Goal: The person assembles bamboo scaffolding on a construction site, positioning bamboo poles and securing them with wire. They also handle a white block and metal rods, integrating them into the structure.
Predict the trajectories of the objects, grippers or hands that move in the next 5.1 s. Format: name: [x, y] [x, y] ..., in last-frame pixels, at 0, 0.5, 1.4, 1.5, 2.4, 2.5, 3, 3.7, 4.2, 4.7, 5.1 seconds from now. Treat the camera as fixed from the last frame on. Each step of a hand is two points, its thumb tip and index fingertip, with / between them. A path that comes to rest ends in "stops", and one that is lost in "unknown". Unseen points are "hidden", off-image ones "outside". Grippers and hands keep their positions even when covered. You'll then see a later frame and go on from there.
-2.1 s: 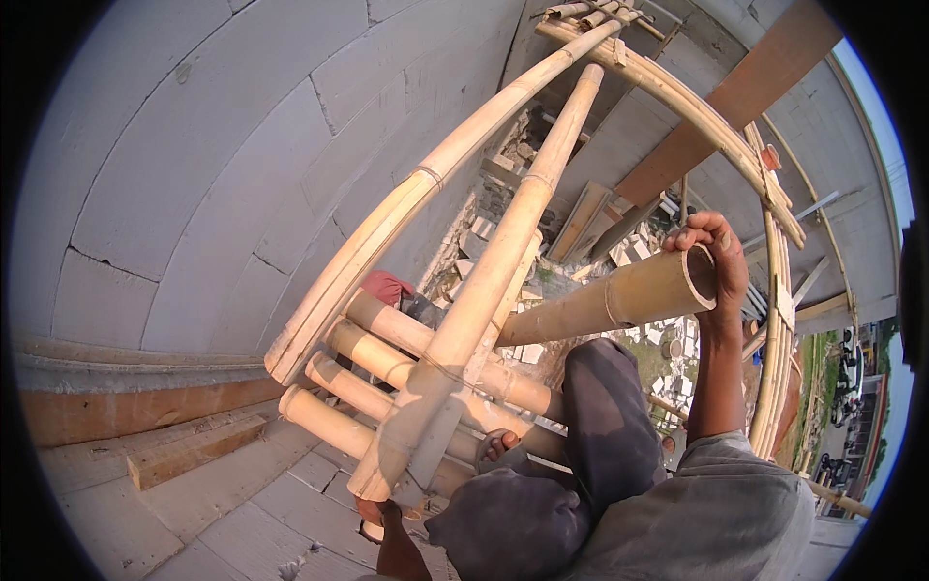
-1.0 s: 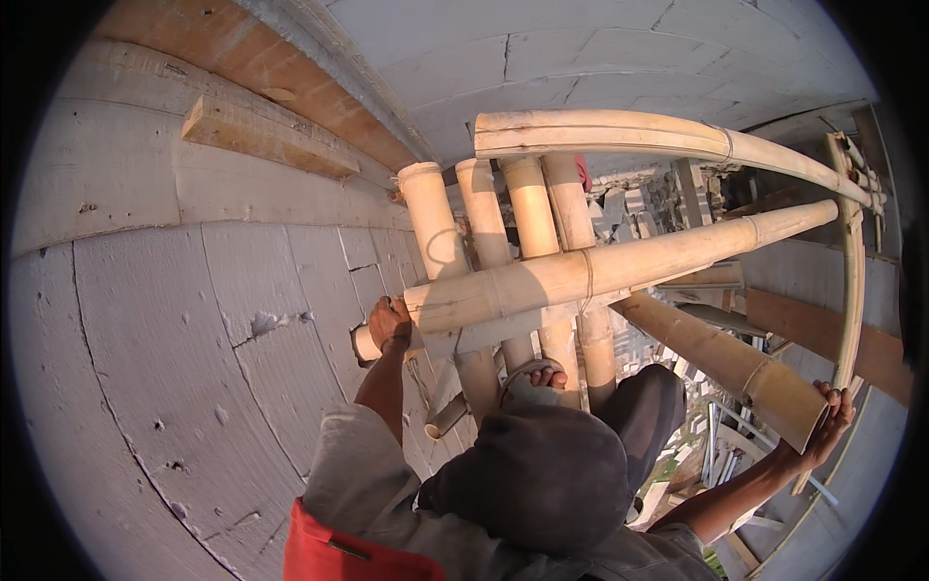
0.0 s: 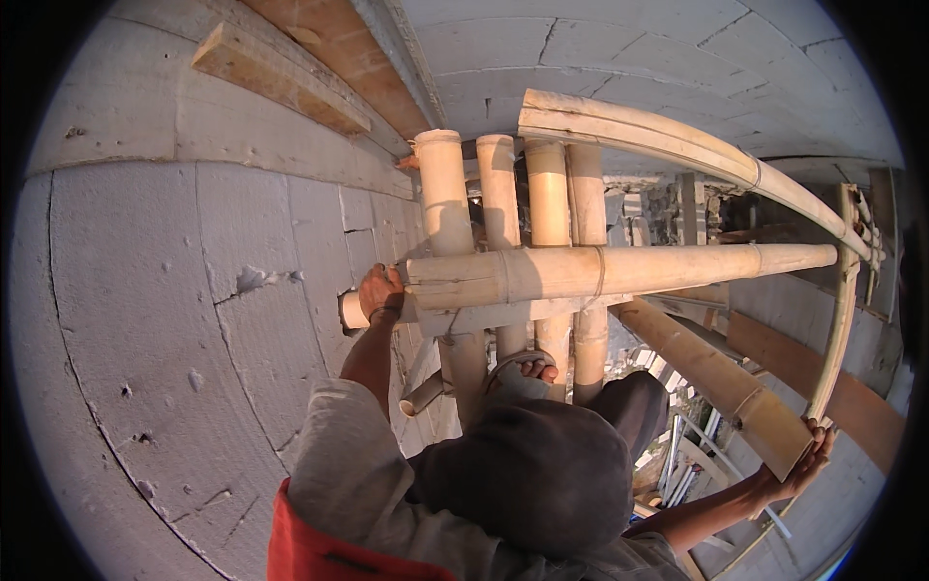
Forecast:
thick hollow bamboo pole: [714, 381] [714, 378] [715, 378] [714, 379] [715, 379] [716, 374] [718, 379] [776, 459] [721, 442] [678, 430] [672, 377]
left hand: [391, 269]/[382, 271] [393, 269]/[383, 272] [393, 270]/[383, 270] [393, 270]/[383, 271] [389, 270]/[381, 271] [390, 269]/[381, 271] [393, 269]/[382, 269] [409, 208]/[413, 202] [747, 439]/[750, 377] [792, 405]/[794, 367] [821, 319]/[813, 282]
right hand: [824, 463]/[827, 430] [826, 465]/[830, 430] [826, 471]/[830, 431] [826, 470]/[830, 430] [819, 465]/[824, 432] [822, 461]/[825, 430] [826, 456]/[828, 430] [820, 437]/[817, 408] [821, 410]/[821, 390] [796, 415]/[792, 405] [743, 398]/[732, 393]

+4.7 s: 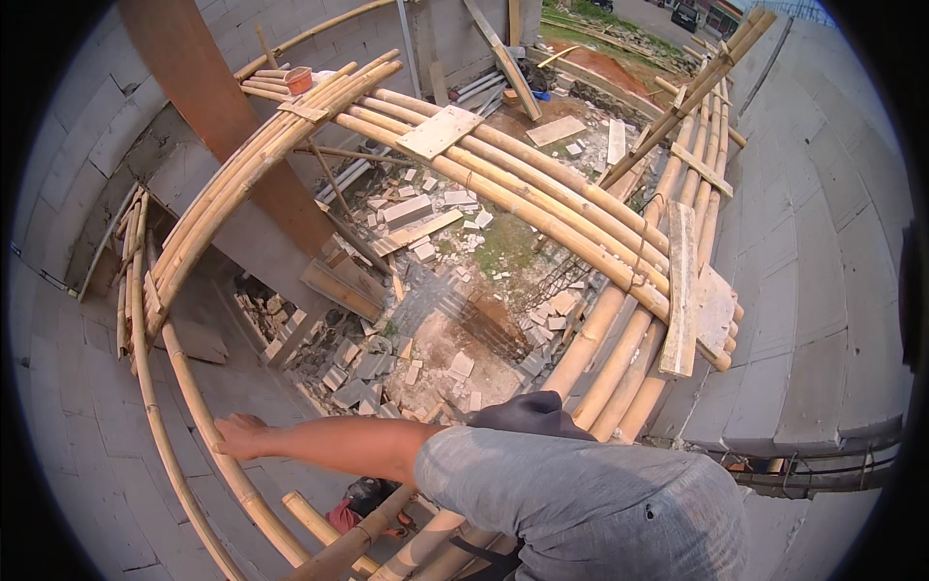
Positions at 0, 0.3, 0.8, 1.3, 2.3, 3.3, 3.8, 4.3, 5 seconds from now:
thick hollow bamboo pole: [356, 540] [348, 543] [346, 551] [341, 554] [345, 559] [343, 555] [338, 547] [355, 543] [358, 529]
left hand: [242, 539]/[239, 544] [219, 566]/[225, 576] outside outside outside [236, 580]/outside [230, 578]/outside outside [357, 573]/[366, 572]
right hand: [225, 453]/[229, 435] [292, 400]/[305, 393] [290, 376]/[304, 386] [302, 346]/[310, 352] [299, 360]/[307, 366] [295, 360]/[304, 365] [290, 348]/[299, 355] [332, 423]/[344, 412] [745, 404]/[743, 401]

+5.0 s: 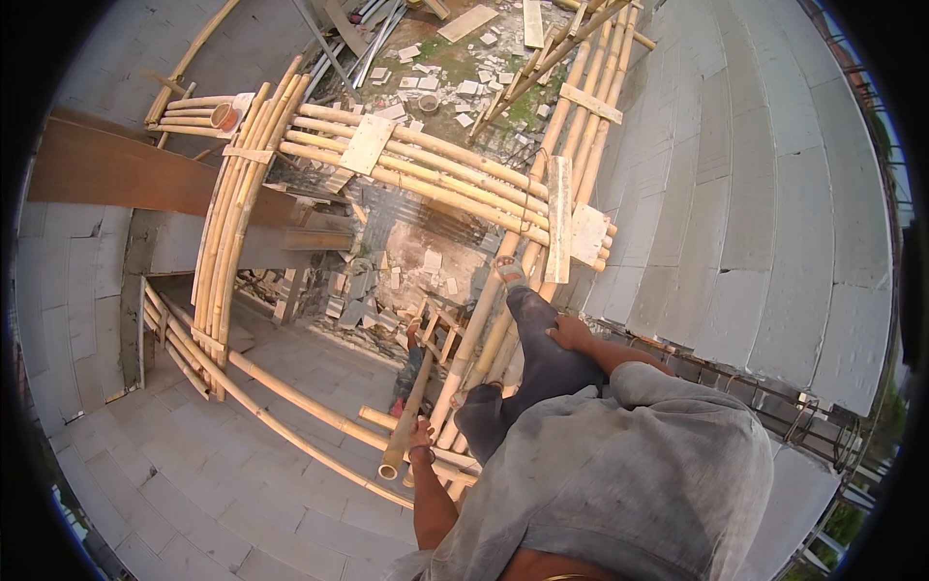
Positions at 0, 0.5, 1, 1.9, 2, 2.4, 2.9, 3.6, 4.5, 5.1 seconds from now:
left hand: [420, 417]/[422, 418] [435, 341]/[440, 348] [384, 251]/[391, 257] [271, 202]/[280, 202] [265, 208]/[274, 206] [101, 285]/[105, 282] unknown
right hand: [548, 331]/[557, 325] [578, 234]/[584, 234] [497, 111]/[503, 113] [278, 48]/[285, 49] [221, 64]/[227, 64] [67, 153]/[68, 154] [62, 204]/[64, 208] unknown

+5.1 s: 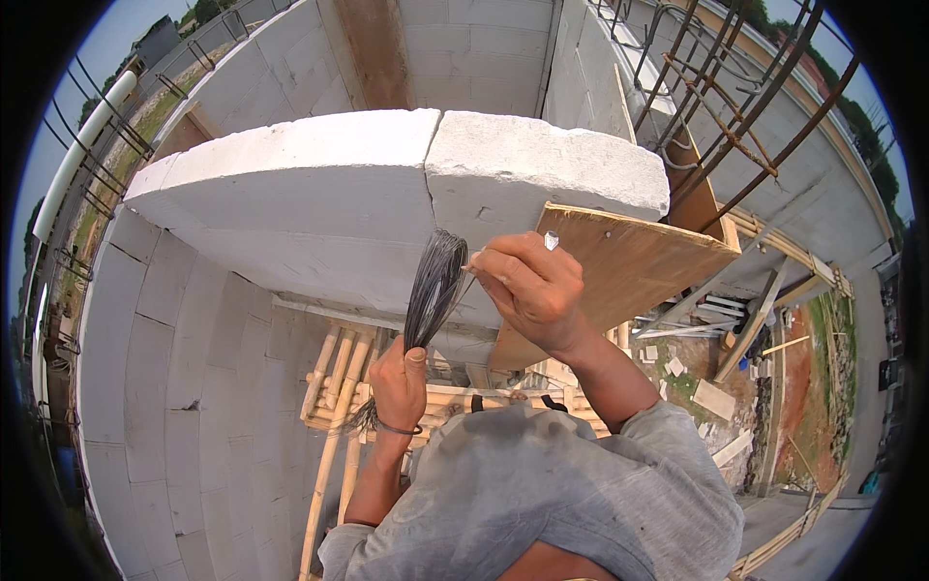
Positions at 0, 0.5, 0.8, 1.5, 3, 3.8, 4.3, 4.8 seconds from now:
looped bundle of black tie wire: [422, 317] [415, 324] [406, 325] [297, 286] [236, 152] stops
thin strand of tie wire: [459, 290] [455, 292] [448, 322] [603, 299] [517, 377] [414, 362] [413, 349] [427, 333]
left hand: [416, 345]/[418, 352] [415, 354]/[407, 361] [402, 353]/[404, 359] [293, 301]/[293, 308] [467, 356]/[481, 367] [332, 356]/[358, 342] [361, 354]/[374, 332] [409, 364]/[420, 353]
right hand: [475, 269]/[481, 261] [473, 278]/[475, 260] [482, 312]/[488, 303] [738, 326]/[712, 352] [573, 386]/[550, 387] [494, 381]/[490, 378] [435, 350]/[430, 309] [435, 308]/[438, 311]

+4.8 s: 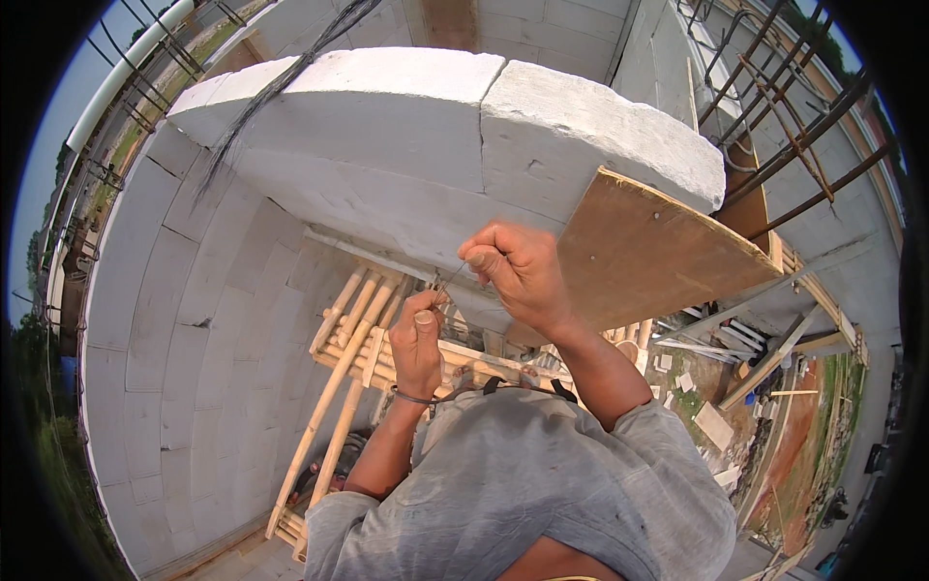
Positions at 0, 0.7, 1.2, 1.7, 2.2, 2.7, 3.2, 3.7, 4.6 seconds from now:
thin strand of tie wire: [451, 277] [464, 288] [480, 311] [494, 314] [501, 325] [499, 327] [498, 333] [504, 338] [497, 363]
left hand: [427, 306]/[440, 298] [449, 298]/[453, 305] [471, 317]/[469, 318] [479, 319]/[477, 319] [487, 331]/[491, 328] [487, 331]/[487, 327] [487, 336]/[488, 333] [492, 343]/[493, 336] [469, 359]/[467, 375]
right hand: [465, 250]/[468, 255] [472, 285]/[487, 281] [492, 299]/[499, 293] [499, 319]/[501, 308] [506, 329]/[510, 330] [506, 341]/[518, 331] [509, 348]/[518, 342] [519, 337]/[524, 342] [536, 365]/[532, 358]

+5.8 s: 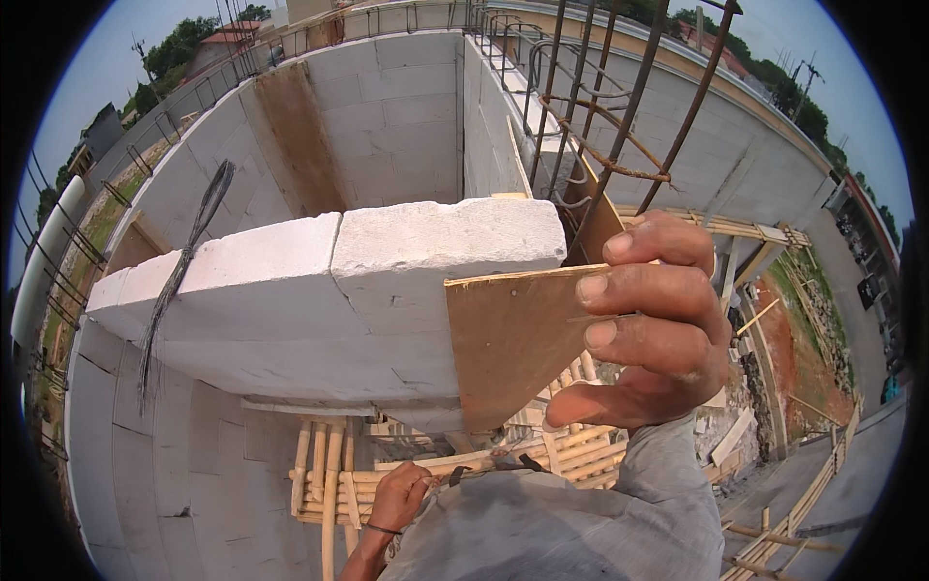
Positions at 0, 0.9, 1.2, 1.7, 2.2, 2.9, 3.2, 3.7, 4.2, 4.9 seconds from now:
thin strand of tie wire: [437, 478] [449, 462] [453, 465] [451, 458] [458, 452] [483, 452] [488, 432] [508, 406] [482, 464] [555, 427]
left hand: [429, 479]/[429, 482] [413, 469]/[420, 483] [418, 486]/[423, 486] [430, 499]/[435, 500] [420, 479]/[421, 476] [416, 510]/[416, 509] [385, 470]/[383, 470] [344, 448]/[345, 444] [327, 418]/[327, 413] [292, 405]/[287, 404]
right hand: [542, 429]/[568, 350] [488, 446]/[491, 441] [494, 443]/[495, 439] [477, 425]/[478, 419] [501, 431]/[512, 425] [566, 373]/[559, 367] [604, 386]/[601, 383] [684, 350]/[686, 347] [672, 464]/[666, 468] [670, 417]/[674, 418]

